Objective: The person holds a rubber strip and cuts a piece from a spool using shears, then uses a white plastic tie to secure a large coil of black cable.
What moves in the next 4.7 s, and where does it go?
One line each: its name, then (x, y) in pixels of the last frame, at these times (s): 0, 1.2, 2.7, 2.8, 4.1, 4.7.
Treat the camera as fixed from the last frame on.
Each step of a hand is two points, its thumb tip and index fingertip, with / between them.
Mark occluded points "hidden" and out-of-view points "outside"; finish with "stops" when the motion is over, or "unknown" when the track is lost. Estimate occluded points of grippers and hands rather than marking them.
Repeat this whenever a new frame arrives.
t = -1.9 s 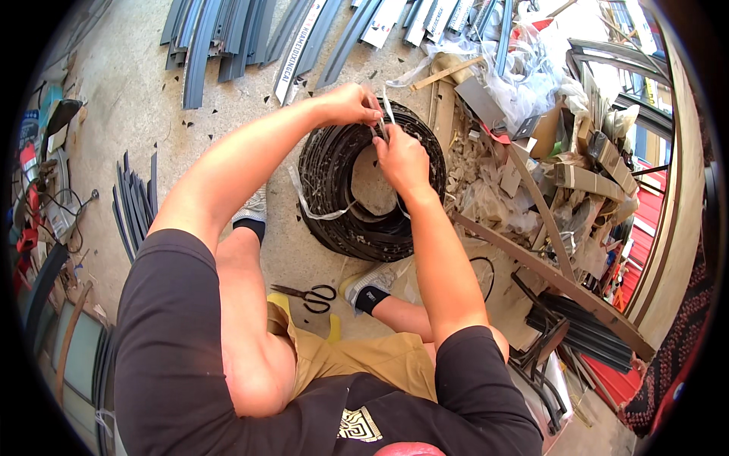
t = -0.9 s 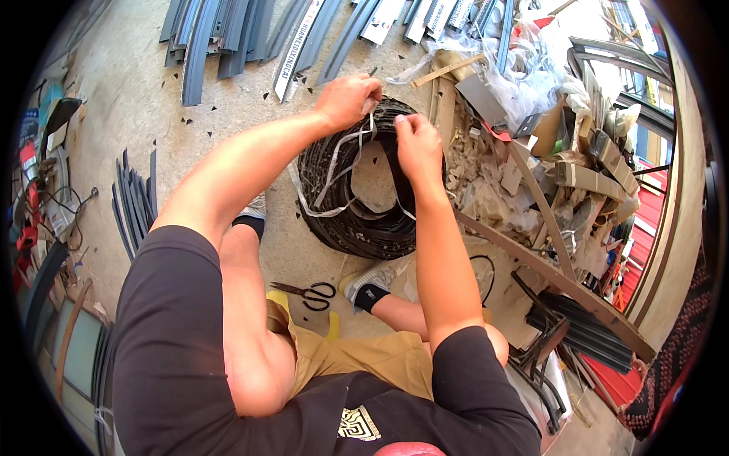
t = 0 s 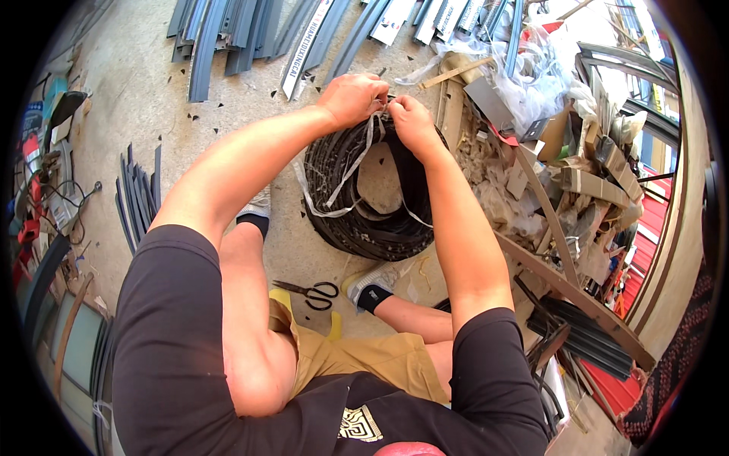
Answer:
white plastic tie: (314, 210) (314, 210) (320, 180) (321, 178) (321, 201) (339, 226)
left hand: (383, 101)/(379, 95) (361, 110)/(356, 106) (289, 186)/(282, 187) (290, 185)/(283, 189) (291, 208)/(284, 217) (303, 202)/(282, 208)
right hand: (391, 100)/(391, 103) (417, 107)/(428, 104) (386, 193)/(389, 191) (389, 192)/(392, 191) (303, 256)/(308, 260) (299, 258)/(300, 266)

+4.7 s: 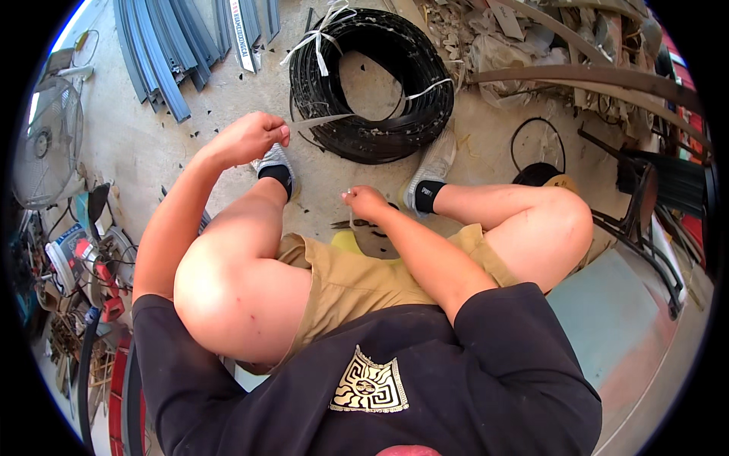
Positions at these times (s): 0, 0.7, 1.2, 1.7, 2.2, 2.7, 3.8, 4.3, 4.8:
white plastic tie: (314, 121) (359, 150) (364, 150) (368, 152) (371, 146) (368, 145) (365, 139) (364, 148) (367, 155)
left hand: (289, 127)/(279, 143) (339, 169)/(328, 176) (356, 163)/(355, 170) (367, 160)/(358, 160) (370, 150)/(364, 154) (363, 159)/(367, 164) (355, 128)/(358, 140) (352, 132)/(356, 147) (351, 141)/(350, 146)
right hand: (344, 193)/(351, 201) (323, 197)/(330, 208) (371, 153)/(362, 157) (380, 171)/(379, 173) (384, 124)/(382, 133) (372, 133)/(368, 144) (356, 146)/(356, 153) (381, 158)/(382, 166) (399, 154)/(403, 164)

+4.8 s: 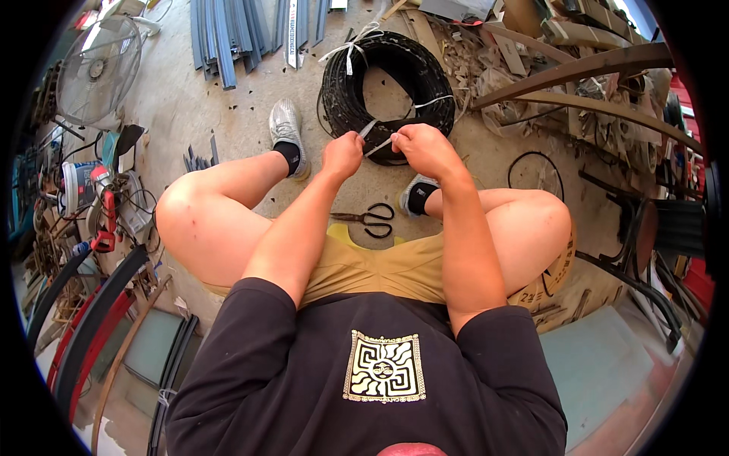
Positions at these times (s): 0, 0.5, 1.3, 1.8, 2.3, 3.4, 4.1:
white plastic tie: (369, 137) (372, 131) (363, 139) (362, 127) (380, 119) (370, 102) (375, 118)
left hand: (360, 135)/(359, 141) (374, 144)/(370, 148) (369, 144)/(375, 158) (375, 147)/(371, 155) (358, 127)/(365, 136) (373, 138)/(370, 141) (372, 136)/(371, 139)
right hand: (394, 134)/(397, 147) (366, 98)/(372, 112) (371, 135)/(374, 147) (359, 135)/(367, 137) (393, 129)/(384, 137) (370, 95)/(363, 107) (379, 126)/(388, 130)

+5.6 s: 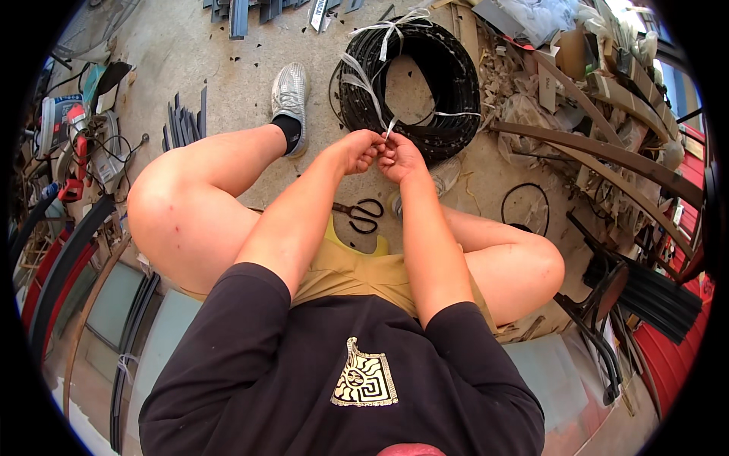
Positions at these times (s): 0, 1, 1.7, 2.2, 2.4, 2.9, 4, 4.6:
white plastic tie: (383, 123) (394, 122) (394, 124) (398, 130) (394, 132) (387, 139) (388, 132) (390, 133)
left hand: (381, 139)/(378, 144) (370, 132)/(371, 137) (386, 140)/(394, 142) (391, 136)/(396, 134) (390, 132)/(395, 130) (390, 128)/(393, 130) (383, 132)/(383, 135) (388, 135)/(388, 136)
right hand: (388, 130)/(384, 133) (468, 82)/(457, 87) (471, 81)/(462, 90) (462, 120)/(450, 134) (439, 132)/(426, 151) (359, 223)/(363, 217) (385, 137)/(387, 135) (391, 132)/(389, 140)

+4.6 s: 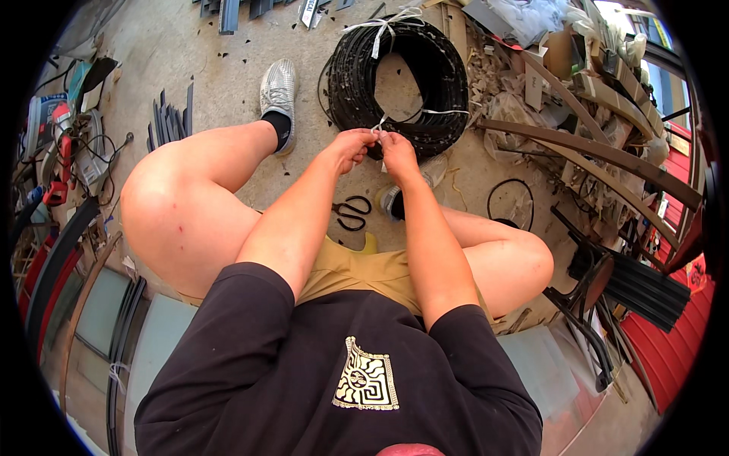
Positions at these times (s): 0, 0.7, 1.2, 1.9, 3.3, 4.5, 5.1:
left hand: (376, 132)/(377, 133) (378, 143)/(378, 135) (377, 144)/(368, 144) (379, 134)/(380, 141) (371, 129)/(370, 124) (368, 108)/(367, 111) (368, 103)/(364, 105)

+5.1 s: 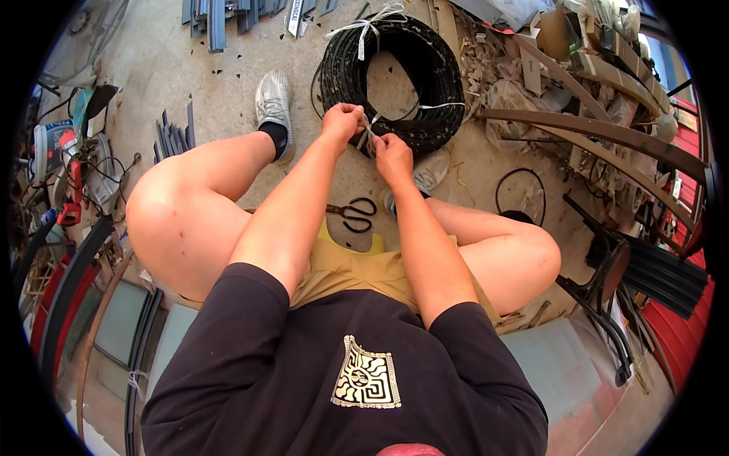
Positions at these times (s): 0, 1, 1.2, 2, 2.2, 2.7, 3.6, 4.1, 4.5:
white plastic tie: (369, 130) (369, 132) (369, 132) (369, 127) (371, 127) (371, 127) (376, 107) stops
left hand: (363, 104)/(360, 106) (366, 116)/(365, 120) (366, 109)/(368, 116) (354, 95)/(359, 99) (352, 92)/(359, 96) (352, 92)/(359, 97) (348, 84)/(347, 81) (415, 111)/(416, 106) (425, 122)/(427, 119)
right hand: (375, 134)/(380, 140) (370, 139)/(378, 141) (371, 138)/(377, 142) (381, 144)/(381, 155) (380, 148)/(380, 160) (381, 148)/(380, 159) (472, 129)/(474, 139) (463, 105)/(465, 106) (467, 109)/(472, 108)

